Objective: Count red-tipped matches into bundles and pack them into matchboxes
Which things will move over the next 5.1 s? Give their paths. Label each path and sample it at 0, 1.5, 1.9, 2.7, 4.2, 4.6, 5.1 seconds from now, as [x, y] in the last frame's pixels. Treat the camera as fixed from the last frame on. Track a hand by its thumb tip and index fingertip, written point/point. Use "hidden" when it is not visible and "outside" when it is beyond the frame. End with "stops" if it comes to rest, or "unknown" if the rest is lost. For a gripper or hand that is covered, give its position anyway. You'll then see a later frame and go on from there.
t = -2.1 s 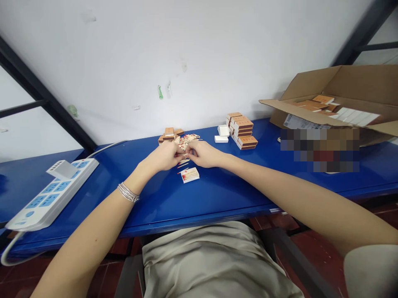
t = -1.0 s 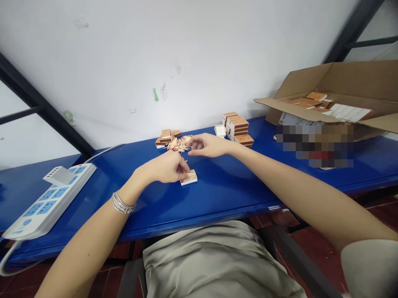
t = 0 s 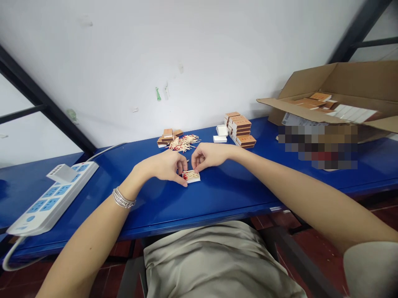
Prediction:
bundle of red-tipped matches: [182, 163] [182, 163] [182, 162] [183, 161] [189, 160] [191, 166] [192, 169]
left hand: [187, 187]/[185, 175] [182, 171]/[180, 158] [183, 168]/[179, 161] [185, 165]/[180, 164] [189, 164]/[183, 165] [189, 171]/[185, 170] [191, 172]/[186, 171]
right hand: [195, 176]/[195, 172] [193, 160]/[189, 157] [189, 164]/[185, 157] [185, 163]/[187, 163] [190, 162]/[194, 163] [193, 170]/[199, 172] [201, 168]/[198, 166]

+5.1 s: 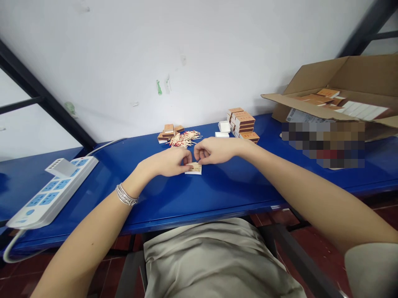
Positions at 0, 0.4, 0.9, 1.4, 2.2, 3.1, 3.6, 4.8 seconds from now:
white matchbox tray: [194, 169] [194, 169] [194, 169] [193, 168] [193, 167] [191, 163] [193, 159] [189, 146]
left hand: [191, 169]/[187, 167] [193, 169]/[190, 163] [186, 177]/[187, 163] [186, 174]/[189, 163] [187, 164]/[187, 162] [191, 171]/[188, 162] [192, 166]/[186, 159] [192, 154]/[183, 150]
right hand: [202, 165]/[199, 163] [204, 164]/[202, 163] [203, 164]/[202, 164] [202, 164]/[202, 165] [200, 162]/[199, 162] [197, 166]/[200, 157] [198, 153]/[200, 151] [200, 139]/[201, 141]

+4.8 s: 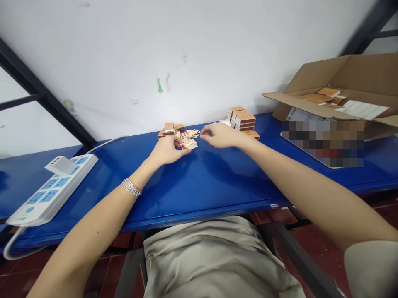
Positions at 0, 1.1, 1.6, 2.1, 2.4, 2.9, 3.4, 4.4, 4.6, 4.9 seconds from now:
white matchbox tray: [189, 145] [190, 148] [187, 147] [192, 149] [192, 151] [190, 160] stops
left hand: [192, 153]/[183, 148] [191, 155]/[183, 149] [189, 154]/[181, 150] [191, 155]/[185, 148] [191, 157]/[186, 149] [184, 160]/[190, 149] [185, 163]/[190, 153] [170, 134]/[169, 121] [170, 132]/[172, 123] [168, 134]/[170, 131]
right hand: [201, 138]/[201, 139] [200, 142]/[198, 143] [201, 143]/[198, 142] [192, 147]/[194, 146] [191, 149]/[193, 147] [191, 150]/[194, 148] [189, 155]/[191, 146] [195, 166]/[185, 151] [193, 169]/[182, 154] [193, 169]/[182, 154]

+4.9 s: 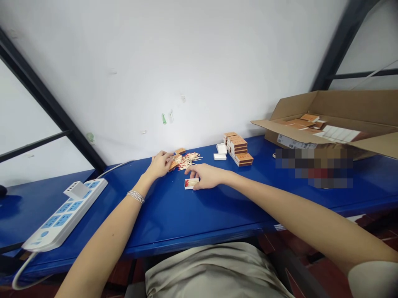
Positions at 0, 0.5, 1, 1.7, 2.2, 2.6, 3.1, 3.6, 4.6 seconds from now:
white matchbox tray: [192, 184] [191, 184] [193, 175] [192, 163] [193, 165] [191, 165] [189, 167] hidden hidden
orange matchbox sleeve: [169, 156] [164, 159] [163, 156] [177, 163] [179, 166] stops
left hand: [172, 158]/[174, 155] [169, 159]/[169, 158] [172, 157]/[166, 154] [187, 173]/[180, 162] [188, 177]/[183, 160] [185, 171]/[185, 159] [187, 170]/[187, 159] [190, 174]/[191, 163] [191, 176]/[186, 163]
right hand: [196, 191]/[185, 176] [194, 190]/[185, 176] [197, 180]/[188, 168] [194, 168]/[187, 153] [196, 170]/[187, 156] [193, 170]/[185, 158] [189, 172]/[186, 156] [187, 176]/[186, 160] [192, 158]/[192, 145]

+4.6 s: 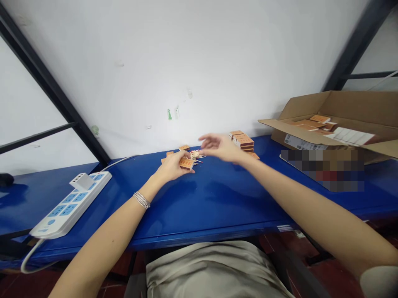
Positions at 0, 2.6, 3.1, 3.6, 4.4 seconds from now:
orange matchbox sleeve: [187, 163] [194, 168] [192, 167] [250, 143] [248, 146]
left hand: [195, 173]/[191, 159] [205, 183]/[195, 158] [205, 181]/[193, 153] [196, 168]/[188, 156] [181, 167]/[177, 157]

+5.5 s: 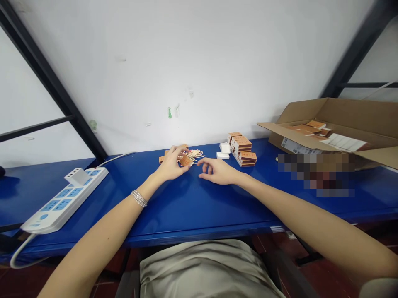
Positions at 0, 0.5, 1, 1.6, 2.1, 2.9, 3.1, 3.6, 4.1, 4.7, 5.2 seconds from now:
orange matchbox sleeve: [185, 161] [194, 163] [195, 165] [174, 159] [167, 162] [162, 164] [162, 164] hidden hidden hidden hidden
empty white matchbox tray: [225, 147] [225, 147] [225, 147] [225, 147] [220, 147] [212, 149] [211, 151] [215, 157] [220, 155] stops
red-tipped match: hidden hidden hidden hidden hidden hidden hidden hidden [182, 173] [189, 186] [189, 186]
red-tipped match: hidden hidden hidden hidden hidden hidden hidden hidden hidden [196, 157] [188, 186]
left hand: [190, 166]/[190, 152] [186, 158]/[183, 151] [166, 159]/[167, 155] [180, 171]/[179, 152] [171, 169]/[167, 157] [189, 163]/[186, 165] [187, 164]/[185, 166] [182, 169]/[181, 169] [179, 175]/[179, 175] [181, 171]/[179, 171] [180, 171]/[178, 170]
right hand: [199, 177]/[197, 168] [197, 170]/[199, 163] [199, 168]/[200, 162] [182, 162]/[183, 156] [218, 160]/[215, 155] [213, 148]/[207, 140] [212, 154]/[208, 143] [214, 162]/[206, 157] [200, 159]/[194, 157] [201, 158]/[195, 155] [190, 189]/[190, 183]

